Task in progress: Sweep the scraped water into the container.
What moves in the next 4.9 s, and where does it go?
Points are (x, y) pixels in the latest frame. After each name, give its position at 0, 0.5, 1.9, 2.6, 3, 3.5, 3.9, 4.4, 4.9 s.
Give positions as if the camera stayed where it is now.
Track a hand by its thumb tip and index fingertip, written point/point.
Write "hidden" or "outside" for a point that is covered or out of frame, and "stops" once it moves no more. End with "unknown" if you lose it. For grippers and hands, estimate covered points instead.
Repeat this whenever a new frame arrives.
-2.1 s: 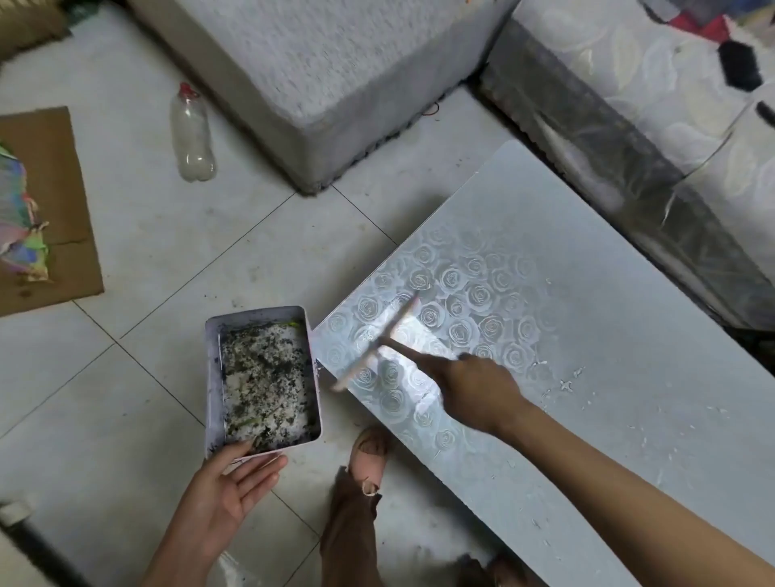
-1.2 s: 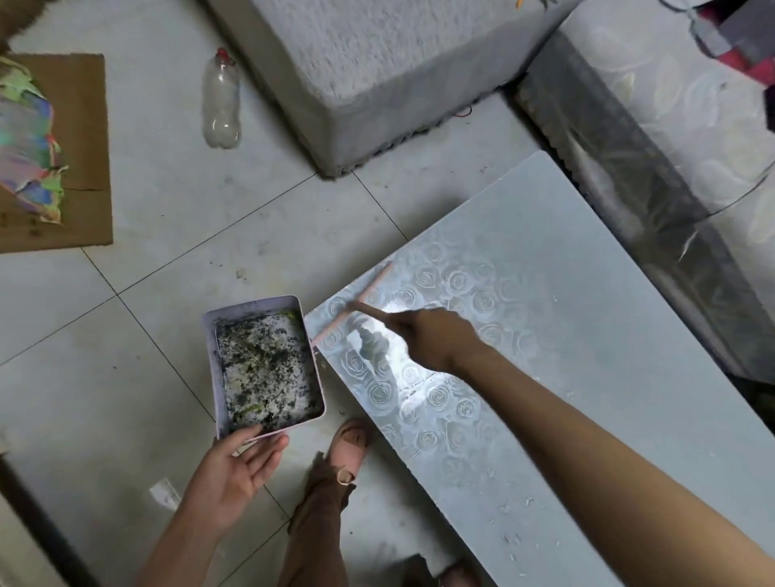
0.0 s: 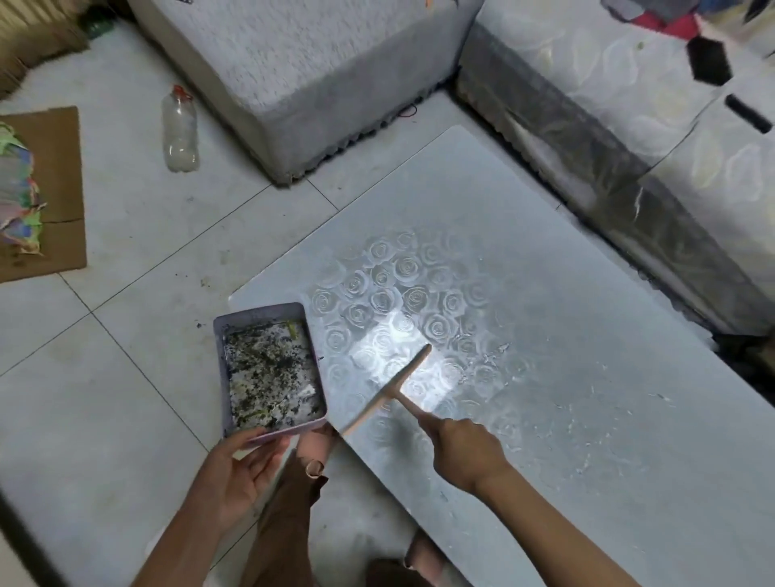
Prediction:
pink squeegee: (392, 391) (512, 389) (609, 462) (601, 418) (566, 398) (530, 383) (528, 363) (531, 379) (523, 409)
dirty purple rectangular container: (270, 374) (358, 441) (458, 472) (515, 463) (503, 458) (460, 456) (436, 467) (395, 496) (339, 521)
left hand: (264, 430)/(269, 430) (362, 496)/(377, 488) (457, 533)/(453, 529) (533, 523)/(521, 511) (522, 515)/(512, 509) (482, 514)/(475, 510) (460, 523)/(455, 518) (422, 548)/(421, 538) (371, 577)/(370, 561)
right hand: (440, 436)/(404, 398) (562, 414)/(557, 420) (684, 536)/(691, 540) (691, 439)/(680, 427) (656, 392)/(642, 384) (602, 344)/(590, 343) (597, 329)/(587, 324) (603, 349)/(594, 343) (599, 387)/(591, 381)

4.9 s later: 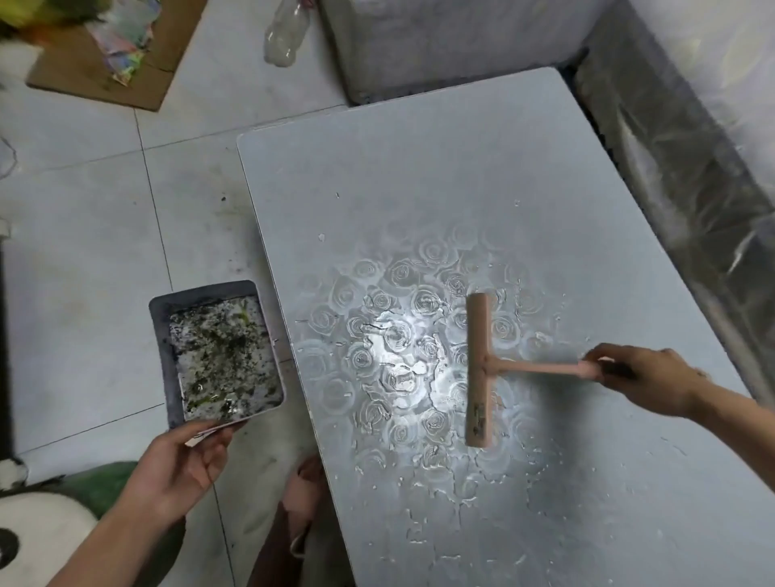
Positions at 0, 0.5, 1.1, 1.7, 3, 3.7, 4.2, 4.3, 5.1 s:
pink squeegee: (487, 366) (461, 348) (409, 349) (344, 339) (287, 299) (304, 251) (240, 266) (261, 249) (371, 296)
dirty purple rectangular container: (217, 356) (240, 362) (251, 354) (253, 355) (255, 349) (249, 323) stops
left hand: (218, 426)/(229, 418) (238, 419)/(237, 413) (262, 411)/(251, 403) (262, 413)/(258, 408) (265, 401)/(263, 393) (257, 372)/(243, 366) (256, 367)/(237, 359) stops
right hand: (591, 370)/(584, 362) (552, 377)/(552, 372) (500, 356)/(501, 347) (431, 348)/(431, 338) (371, 292)/(375, 289) (384, 226)/(390, 237) (322, 250)/(326, 256) (350, 243)/(352, 247) (457, 296)/(468, 301)

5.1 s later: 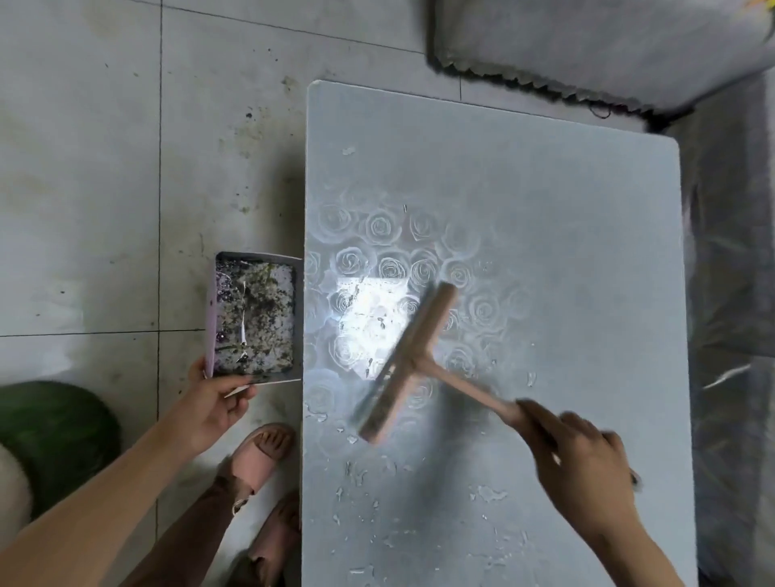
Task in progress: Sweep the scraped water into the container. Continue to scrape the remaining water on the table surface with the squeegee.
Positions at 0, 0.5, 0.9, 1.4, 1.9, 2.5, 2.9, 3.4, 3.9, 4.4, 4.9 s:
pink squeegee: (417, 362) (328, 333) (350, 330) (392, 452) (320, 440) outside outside hidden hidden hidden hidden
dirty purple rectangular container: (257, 317) (255, 337) (256, 347) (254, 383) (231, 431) outside outside hidden hidden outside outside
left hand: (253, 382)/(234, 361) (251, 398)/(227, 378) (251, 411)/(235, 395) (249, 444)/(245, 440) (220, 477)/(220, 473) outside outside outside outside outside outside
right hand: (520, 418)/(523, 417) (422, 375)/(423, 360) (433, 381)/(431, 365) (478, 530)/(482, 520) (423, 508)/(419, 468) outside outside unknown

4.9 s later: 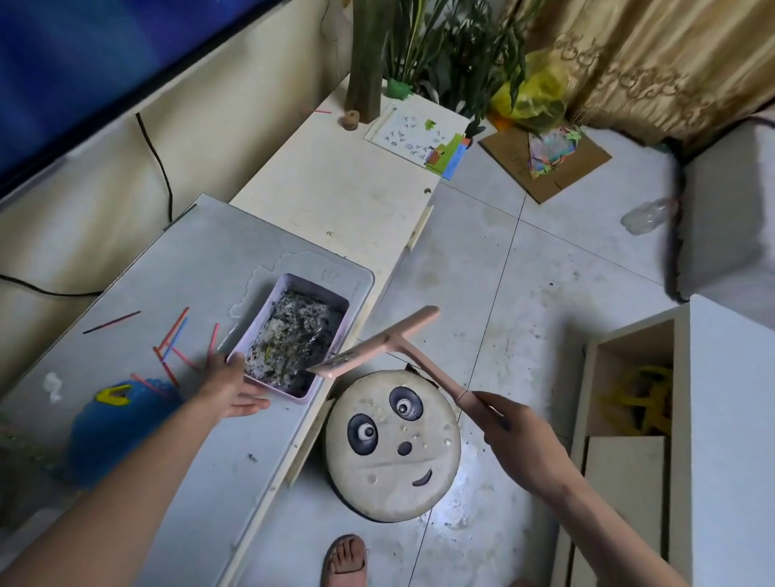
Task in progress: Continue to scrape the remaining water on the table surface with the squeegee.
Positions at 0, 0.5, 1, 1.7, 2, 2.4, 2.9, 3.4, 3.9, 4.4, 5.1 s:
pink squeegee: (391, 340) (544, 351) outside outside outside outside outside outside outside outside outside
dirty purple rectangular container: (291, 338) (324, 343) hidden hidden hidden hidden hidden hidden hidden hidden hidden
left hand: (242, 354)/(235, 360) (426, 364)/(418, 344) (743, 446)/(722, 444) outside outside (744, 342)/(739, 336) (728, 368)/(735, 370) outside outside outside outside
right hand: (465, 390)/(472, 412) (649, 435)/(633, 445) outside outside outside outside outside outside outside outside outside

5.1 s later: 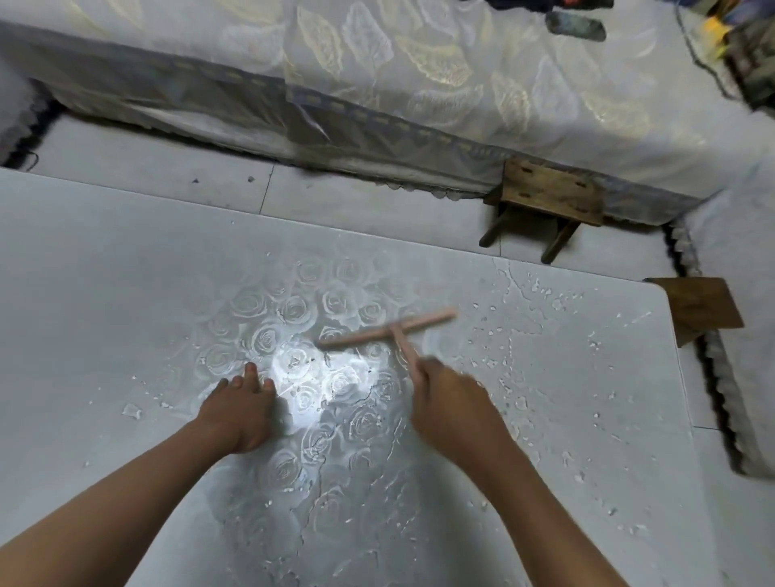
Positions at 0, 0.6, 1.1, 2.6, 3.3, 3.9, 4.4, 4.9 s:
pink squeegee: (396, 329) (300, 291) (186, 223) (266, 325) (252, 413) (218, 507) (144, 547) (373, 510)
left hand: (268, 406)/(265, 371) (188, 338)/(198, 322) (147, 343)/(156, 310) (140, 343)/(159, 312) (136, 347)/(152, 316) (104, 457)/(134, 403) (50, 530)/(92, 458) (179, 509)/(212, 443)
right hand: (421, 380)/(412, 363) (323, 325)/(310, 311) (193, 225)/(209, 235) (289, 361)/(291, 351) (289, 459)/(260, 404) (259, 551)/(225, 493) outside/(147, 531) outside

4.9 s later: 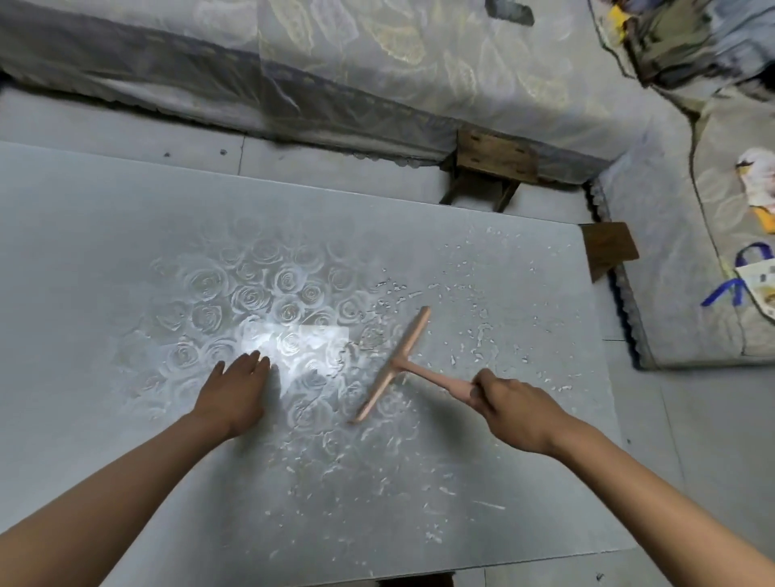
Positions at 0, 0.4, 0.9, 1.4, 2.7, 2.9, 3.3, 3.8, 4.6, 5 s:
pink squeegee: (398, 364) (534, 342) (604, 346) (601, 342) (624, 405) (593, 383) (626, 388) (609, 375) (498, 362) (611, 344)
left hand: (255, 391)/(266, 349) (397, 380)/(398, 341) (452, 363)/(448, 322) (449, 366)/(443, 330) (488, 401)/(482, 356) (517, 415)/(506, 372) (533, 450)/(511, 409) (509, 465)/(480, 430) (476, 468)/(447, 438) (517, 421)/(493, 388)
right hand: (470, 390)/(478, 395) (604, 371)/(603, 375) (683, 370)/(679, 369) (682, 351)/(668, 347) (713, 442)/(691, 424) (664, 418)/(641, 393) (688, 422)/(667, 399) (676, 380)/(655, 373) (563, 362)/(539, 352) (694, 364)/(672, 352)

